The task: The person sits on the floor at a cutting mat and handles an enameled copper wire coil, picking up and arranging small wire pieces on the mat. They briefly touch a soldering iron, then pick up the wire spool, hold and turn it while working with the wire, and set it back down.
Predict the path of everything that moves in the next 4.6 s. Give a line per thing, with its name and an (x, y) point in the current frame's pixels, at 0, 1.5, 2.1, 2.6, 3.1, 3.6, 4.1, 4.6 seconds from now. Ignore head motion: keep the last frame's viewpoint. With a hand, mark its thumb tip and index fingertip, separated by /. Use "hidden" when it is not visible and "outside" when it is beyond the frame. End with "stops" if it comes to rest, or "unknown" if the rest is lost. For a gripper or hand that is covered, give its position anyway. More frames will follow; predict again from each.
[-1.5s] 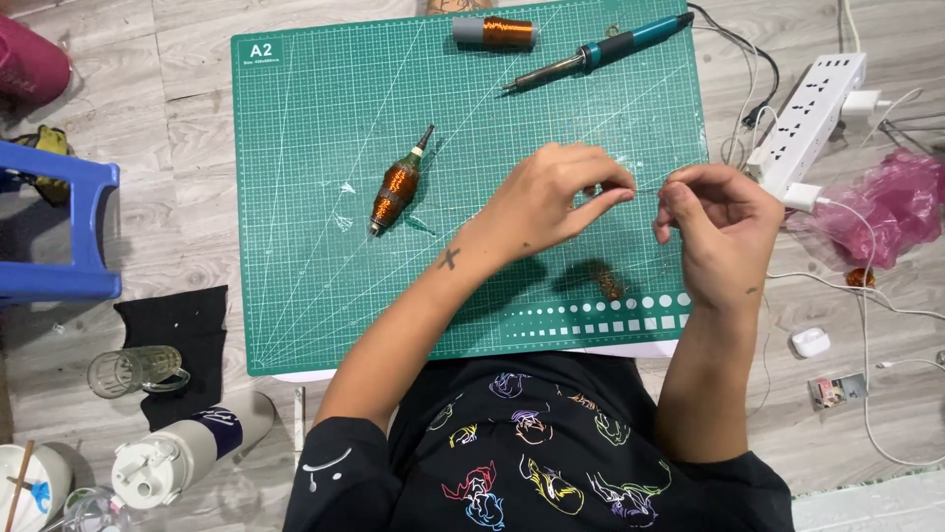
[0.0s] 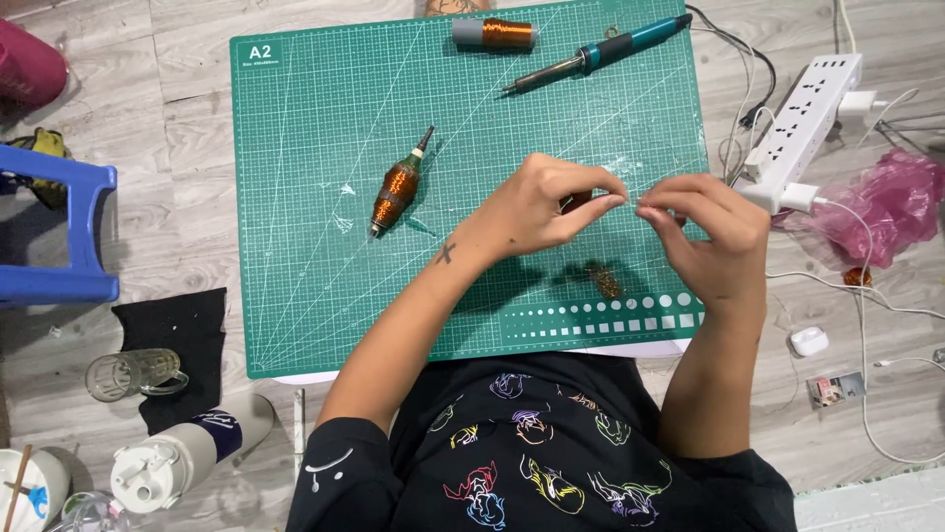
left hand: (614, 203)/(620, 201) (591, 207)/(602, 200) (585, 189)/(586, 190) (585, 179)/(591, 180) (593, 185)/(597, 182) stops
right hand: (643, 210)/(646, 204) (751, 164)/(742, 144) (757, 163)/(765, 134) (729, 167)/(760, 124) (755, 163)/(759, 163) (723, 183)/(739, 123) (746, 170)/(716, 194) (745, 168)/(742, 171)

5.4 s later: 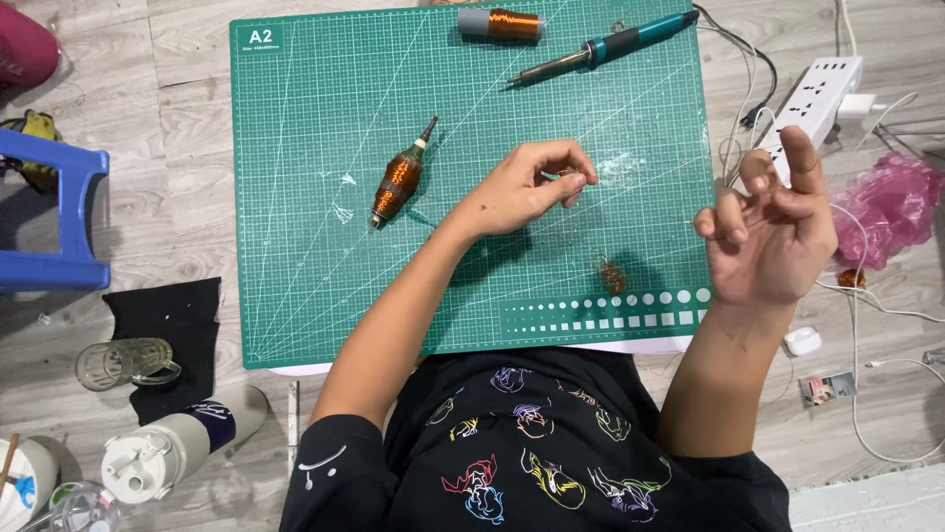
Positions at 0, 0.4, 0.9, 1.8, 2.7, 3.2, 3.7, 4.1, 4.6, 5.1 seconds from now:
left hand: (584, 181)/(592, 184) (587, 171)/(595, 174) (588, 177)/(594, 178) (589, 179)/(595, 185) (583, 179)/(590, 194) (584, 178)/(591, 189) (579, 175)/(591, 184) (579, 178)/(592, 185) (574, 171)/(587, 181) (569, 167)/(572, 178)
right hand: (783, 187)/(797, 125) (790, 169)/(797, 135) (816, 179)/(788, 167) (751, 171)/(776, 157) (633, 165)/(629, 166) (656, 164)/(651, 168) (633, 178)/(643, 171) (636, 197)/(638, 185) (641, 213)/(657, 198) (715, 222)/(727, 190)

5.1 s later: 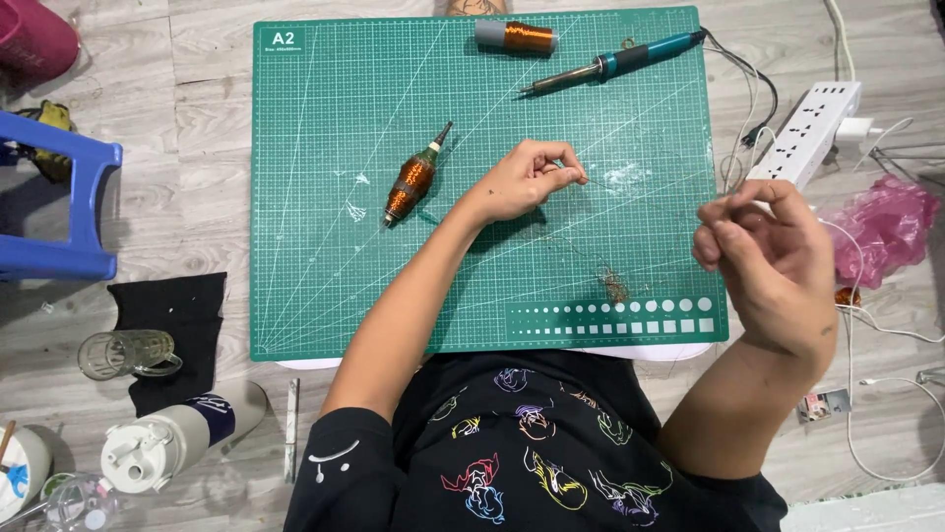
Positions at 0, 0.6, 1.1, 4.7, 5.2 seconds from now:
tangled thin copper wire: (614, 287) (610, 284) (608, 284) (510, 262) (515, 253)
left hand: (578, 175)/(581, 186) (574, 173)/(578, 182) (575, 172)/(579, 179) (556, 179)/(548, 208) (518, 138)/(525, 169)
right hand: (721, 231)/(733, 201) (747, 233)/(768, 192) (769, 218)/(788, 175) unknown

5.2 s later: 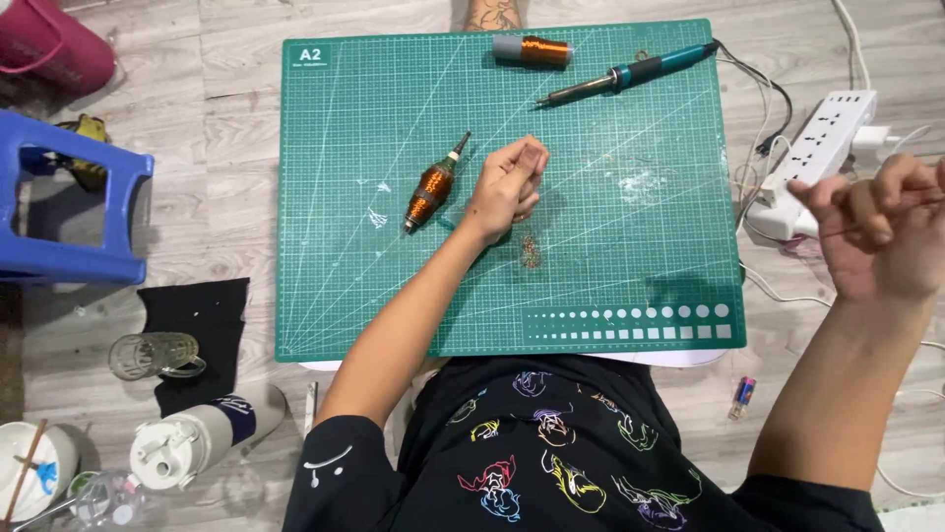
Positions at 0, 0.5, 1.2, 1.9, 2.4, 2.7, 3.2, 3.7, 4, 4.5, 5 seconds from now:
tangled thin copper wire: (530, 253) (512, 237) (513, 242) (511, 243) (506, 235) (509, 240) (515, 254) (525, 245) (540, 245) (545, 251) (543, 259)
left hand: (533, 141)/(540, 170) (507, 131)/(515, 159) (524, 142)/(525, 171) (525, 144)/(528, 173) (514, 134)/(519, 164) (529, 145)/(530, 173) (549, 163)/(555, 190) (519, 137)/(530, 162) (516, 140)/(523, 165) (527, 147)/(526, 175) (538, 153)/(538, 180)
right hand: (940, 161)/(898, 201) (891, 170)/(884, 142) (909, 175)/(895, 160) (929, 184)/(895, 193) (942, 229)/(919, 188) (767, 237)/(768, 192) (595, 205)/(588, 163) (620, 330)/(648, 261) (706, 337)/(733, 279) (829, 330)/(858, 319) (941, 339)/(935, 315)

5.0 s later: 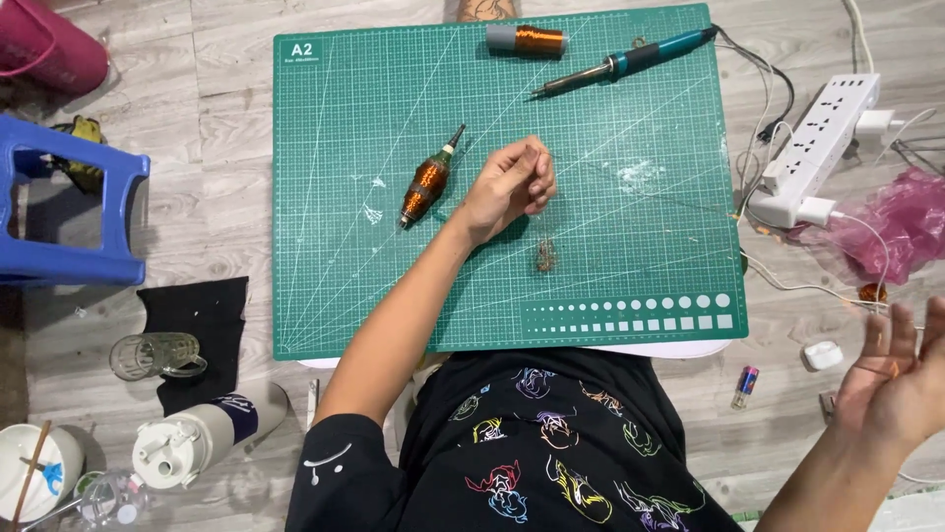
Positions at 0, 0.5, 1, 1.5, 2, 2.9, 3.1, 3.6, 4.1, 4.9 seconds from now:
tangled thin copper wire: (545, 256) (544, 259) (545, 265) (546, 269) (544, 271) (540, 266) (539, 267) (534, 270) (532, 279) (520, 251)
left hand: (537, 148)/(538, 176) (545, 155)/(548, 181) (555, 163)/(555, 193) (570, 183)/(576, 203) (548, 197)/(559, 182) (527, 211)/(538, 198) (528, 213)/(555, 196) (542, 200)/(558, 220) (544, 196)/(551, 220) (550, 185)/(565, 163)
right hand: outside (836, 357)/(814, 337) (893, 328)/(891, 278) (588, 221)/(584, 162) (578, 195)/(562, 171) (590, 210)/(576, 211) (587, 221)/(574, 219) (583, 217)/(579, 201) (603, 222)/(633, 159) (704, 272)/(715, 238)

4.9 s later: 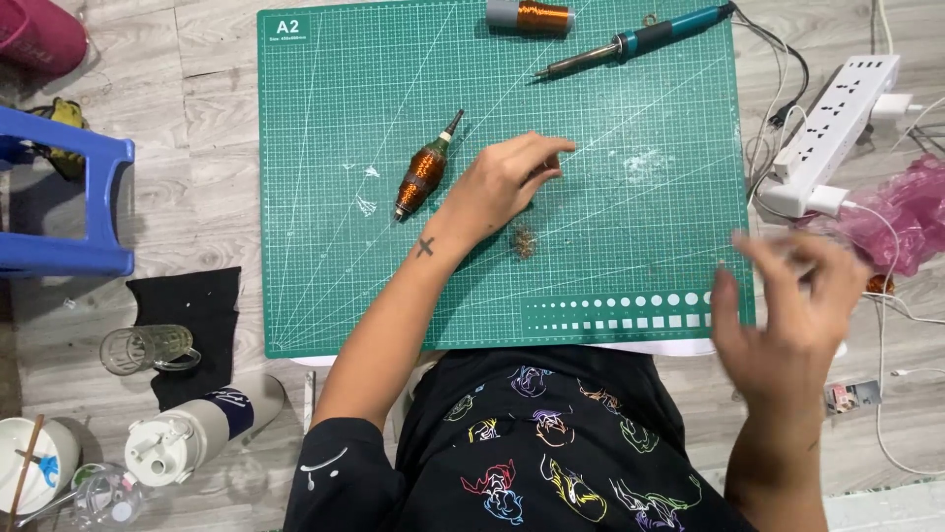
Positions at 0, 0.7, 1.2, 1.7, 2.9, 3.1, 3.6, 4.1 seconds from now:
tangled thin copper wire: (523, 241) (559, 237) (555, 239) (554, 240) (517, 218) (512, 217) (516, 208) (552, 231)
left hand: (556, 171)/(572, 147) (524, 131)/(537, 134) (522, 148)/(534, 160) (535, 143)/(545, 148) (496, 108)/(505, 103) (490, 103)/(497, 100) (476, 100)/(477, 97) (594, 122)/(609, 114)
right hand: (718, 267)/(732, 232) (713, 288)/(715, 251) (746, 218)/(773, 160) (613, 217)/(616, 160) (545, 216)/(539, 206) (549, 213)/(543, 205) (553, 204)/(542, 193) (575, 216)/(549, 189)

